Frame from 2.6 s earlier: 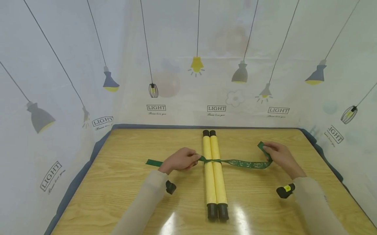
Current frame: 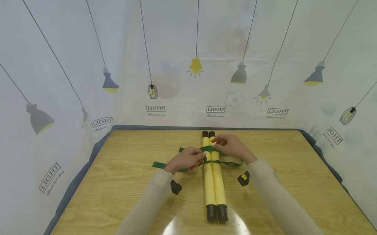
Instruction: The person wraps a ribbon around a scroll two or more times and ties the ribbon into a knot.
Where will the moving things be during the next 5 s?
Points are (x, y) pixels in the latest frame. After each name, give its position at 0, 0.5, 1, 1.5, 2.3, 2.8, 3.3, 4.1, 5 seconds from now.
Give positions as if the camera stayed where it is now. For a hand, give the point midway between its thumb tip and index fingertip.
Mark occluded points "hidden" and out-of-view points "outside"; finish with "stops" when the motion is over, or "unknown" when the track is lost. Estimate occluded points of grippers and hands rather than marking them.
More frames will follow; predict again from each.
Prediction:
green ribbon: (216, 161) (205, 156) (204, 161) (205, 161) (206, 162) (202, 159) (208, 162) (211, 161) (210, 164)
left hand: (203, 157) (207, 156) (205, 152) (201, 146) (200, 150) (199, 155) (212, 172) (219, 171) (209, 154)
right hand: (212, 144) (204, 156) (205, 154) (204, 155) (206, 155) (206, 153) stops

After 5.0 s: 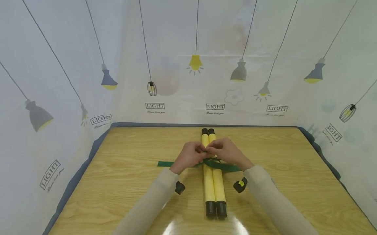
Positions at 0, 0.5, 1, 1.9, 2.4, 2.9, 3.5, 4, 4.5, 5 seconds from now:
left hand: (208, 152) (204, 150) (201, 148) (198, 148) (197, 148) (195, 148) (205, 154) (209, 161) (208, 161) (209, 157)
right hand: (206, 148) (212, 155) (219, 164) (248, 169) (260, 174) (260, 174) (235, 158) (217, 152) (213, 155) (213, 152)

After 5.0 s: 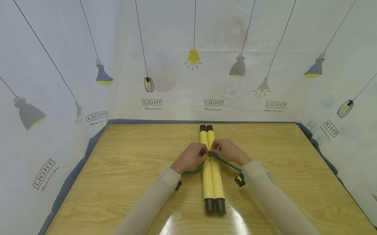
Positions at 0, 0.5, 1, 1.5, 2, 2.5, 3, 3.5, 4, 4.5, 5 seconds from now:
left hand: (208, 154) (209, 151) (208, 150) (208, 149) (199, 150) (198, 148) (196, 149) (194, 149) (193, 150) (192, 151) (193, 148)
right hand: (212, 150) (211, 148) (213, 148) (213, 148) (213, 146) (217, 146) (226, 148) (227, 145) (234, 150) (236, 150) (235, 143)

